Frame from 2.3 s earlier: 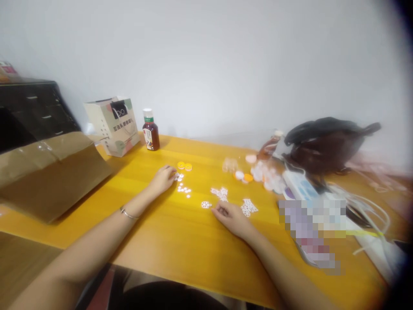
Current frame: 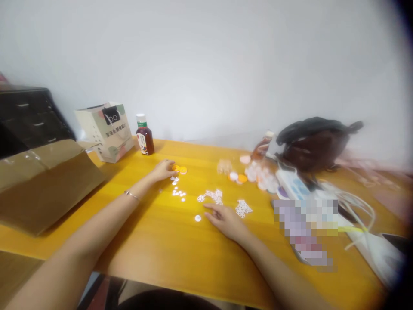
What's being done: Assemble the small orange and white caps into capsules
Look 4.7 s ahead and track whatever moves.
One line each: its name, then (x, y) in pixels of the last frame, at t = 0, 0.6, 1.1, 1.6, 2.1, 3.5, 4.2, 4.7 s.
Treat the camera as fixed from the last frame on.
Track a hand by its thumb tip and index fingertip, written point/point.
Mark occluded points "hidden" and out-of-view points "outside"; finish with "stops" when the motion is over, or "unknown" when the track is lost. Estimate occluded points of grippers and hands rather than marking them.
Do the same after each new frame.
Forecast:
orange round cap: (176, 168) (191, 190) (197, 215) (197, 218) stops
left hand: (177, 172)/(175, 166) (189, 194)/(192, 185) (199, 224)/(202, 212) (197, 228)/(202, 213) (158, 185)/(158, 184) (198, 211)/(198, 211) (199, 214)/(202, 213) (197, 217)/(200, 217)
right hand: (207, 213)/(203, 207) (208, 212)/(204, 207) (207, 213)/(204, 208) (205, 218)/(208, 212) (205, 218)/(211, 216) (201, 213)/(202, 214) (201, 212)/(202, 215) (201, 222)/(200, 213)

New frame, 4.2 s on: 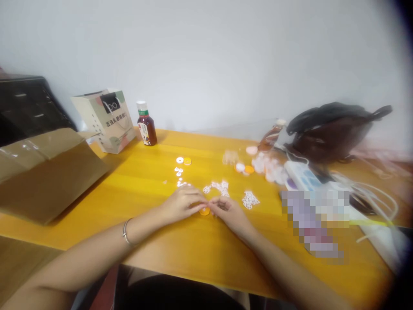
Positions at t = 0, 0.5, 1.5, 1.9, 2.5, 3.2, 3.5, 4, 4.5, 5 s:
orange round cap: (205, 211) (205, 210) (204, 203) (203, 195) stops
left hand: (206, 206)/(209, 204) (204, 208)/(206, 209) (196, 208)/(204, 201) (194, 206)/(204, 195) (194, 206)/(205, 195) (194, 206)/(205, 196) (195, 206)/(205, 196) (195, 207)/(204, 198) (190, 191)/(193, 188) (188, 192)/(193, 191)
right hand: (208, 204)/(208, 207) (207, 214)/(207, 205) (206, 207)/(205, 202) (207, 202)/(203, 197) (208, 201)/(203, 197) (209, 201)/(203, 198) (209, 201)/(206, 196) (209, 202)/(204, 198) (209, 202)/(206, 194) (206, 201)/(206, 191)

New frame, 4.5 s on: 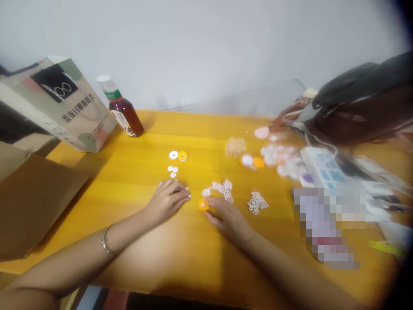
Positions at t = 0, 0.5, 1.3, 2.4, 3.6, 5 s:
tiny white gear: hidden hidden hidden hidden (177, 191) (204, 213)
left hand: (186, 198)/(190, 194) (185, 200)/(190, 197) (198, 209)/(201, 209) (194, 207)/(202, 201) (174, 192)/(176, 192) (197, 221)/(202, 218)

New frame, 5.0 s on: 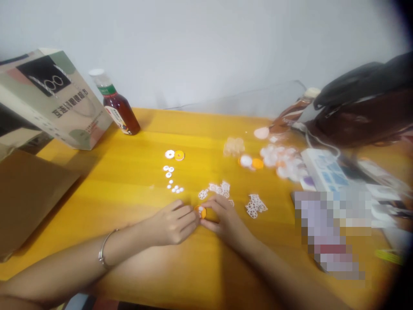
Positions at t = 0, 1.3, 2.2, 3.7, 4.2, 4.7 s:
left hand: (192, 224)/(198, 221) (204, 219)/(200, 220) (193, 220)/(194, 223) (185, 212)/(192, 204) (201, 215)/(195, 220) (210, 215)/(201, 220)
right hand: (203, 218)/(202, 210) (200, 223)/(199, 213) (200, 223)/(200, 213) (203, 219)/(198, 209) (208, 218)/(204, 207) (209, 209)/(212, 209)

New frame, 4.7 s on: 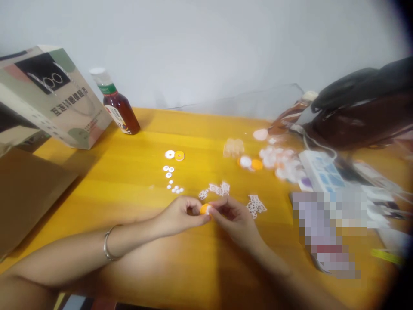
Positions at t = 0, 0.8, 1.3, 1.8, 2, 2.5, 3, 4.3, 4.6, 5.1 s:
orange round cap: (205, 210) (204, 210) (208, 209) (213, 206) (204, 217) (203, 217) (206, 213) (207, 207) (208, 209) (207, 211)
white round cap: (246, 162) (246, 162) (246, 162) (246, 162) (246, 162) (226, 169) (202, 179) (196, 200) (201, 208) (201, 210)
tiny white gear: (204, 207) (205, 206) (208, 205) (214, 201) (205, 214) (203, 213) (206, 209) (207, 203) hidden hidden
tiny white gear: hidden hidden (207, 212) (213, 210) (205, 221) (203, 221) (206, 217) (206, 210) hidden hidden
left hand: (210, 216)/(201, 220) (207, 216)/(205, 222) (203, 208)/(204, 214) (214, 181)/(213, 183) (242, 170)/(242, 163) (250, 162)/(248, 161) (200, 178)/(207, 170) (194, 206)/(198, 191) (199, 215)/(205, 200) (200, 219)/(207, 202)
right hand: (210, 209)/(212, 209) (209, 224)/(208, 205) (210, 218)/(209, 203) (212, 217)/(214, 200) (205, 228)/(205, 210) (204, 229)/(203, 211) (206, 223)/(207, 207) (206, 216)/(208, 201) (205, 218)/(205, 203) (203, 220)/(204, 203)

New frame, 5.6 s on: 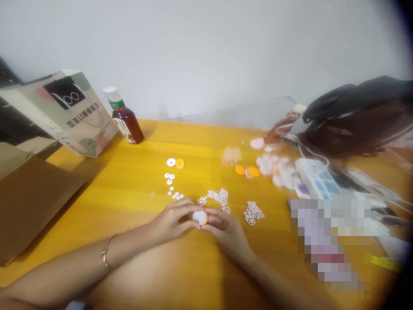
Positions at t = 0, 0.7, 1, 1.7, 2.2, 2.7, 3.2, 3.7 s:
white round cap: (199, 218) (199, 219) (200, 219) (197, 225) (200, 229) stops
white lattice plastic piece: (203, 201) (203, 201) (203, 201) (203, 201) (203, 200) (204, 204) (206, 201) (209, 206)
left hand: (199, 226)/(205, 210) (199, 229)/(204, 213) (199, 230)/(204, 213) (194, 231)/(205, 217) (195, 208)/(209, 203) (202, 211)/(206, 206) (201, 200)/(205, 200) (203, 190)/(206, 189)
right hand: (202, 227)/(200, 213) (203, 228)/(201, 214) (203, 228)/(205, 214) (249, 193)/(253, 194) (234, 199)/(234, 200) (231, 207)/(227, 208) (216, 201)/(215, 197) (209, 211)/(213, 210)

